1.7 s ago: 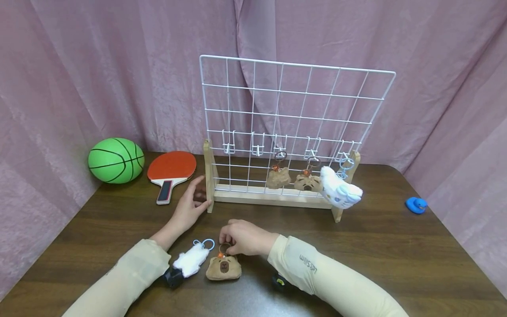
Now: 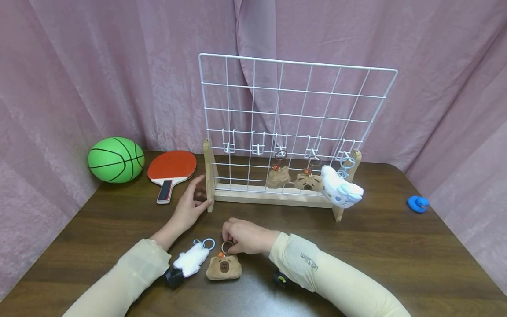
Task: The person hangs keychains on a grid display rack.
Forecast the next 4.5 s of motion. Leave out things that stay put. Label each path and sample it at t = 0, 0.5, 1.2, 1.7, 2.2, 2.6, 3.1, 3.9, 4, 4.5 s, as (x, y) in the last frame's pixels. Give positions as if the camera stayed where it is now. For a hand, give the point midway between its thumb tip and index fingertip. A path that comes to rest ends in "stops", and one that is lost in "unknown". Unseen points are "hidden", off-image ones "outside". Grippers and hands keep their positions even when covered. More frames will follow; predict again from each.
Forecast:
brown capybara plush keychain: (224, 267) (224, 267) (224, 268) (231, 255) (239, 236) (249, 218) (251, 206) (257, 182) (257, 180) (257, 177)
right hand: (225, 246) (226, 244) (229, 236) (235, 227) (239, 212) (247, 195) (252, 180) (256, 155) (257, 153) (259, 152)

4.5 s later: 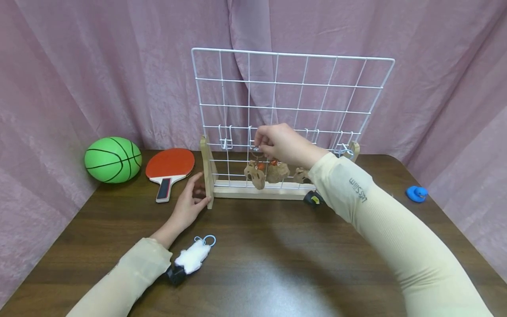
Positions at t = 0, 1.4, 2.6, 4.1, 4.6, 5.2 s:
right hand: (256, 148) (253, 137) (225, 197) (208, 238) stops

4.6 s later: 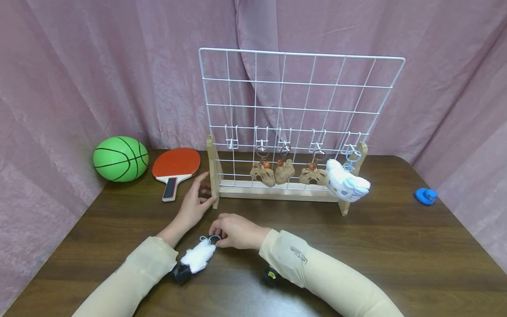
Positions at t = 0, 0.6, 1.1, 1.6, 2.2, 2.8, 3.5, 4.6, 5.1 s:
small white plush keychain with blue ring: (200, 254) (199, 254) (200, 255) (200, 255) (205, 255) (228, 247) (232, 208) (230, 175) (232, 172)
right hand: (212, 239) (213, 240) (213, 239) (213, 237) (214, 235) (221, 223) (227, 190) (226, 150) (228, 146)

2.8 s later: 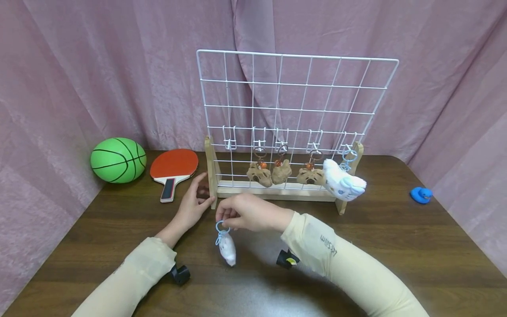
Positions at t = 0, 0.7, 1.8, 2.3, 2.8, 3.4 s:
small white plush keychain with blue ring: (227, 247) (230, 208) (228, 175) (230, 172) stops
right hand: (219, 223) (225, 190) (224, 151) (226, 146) stops

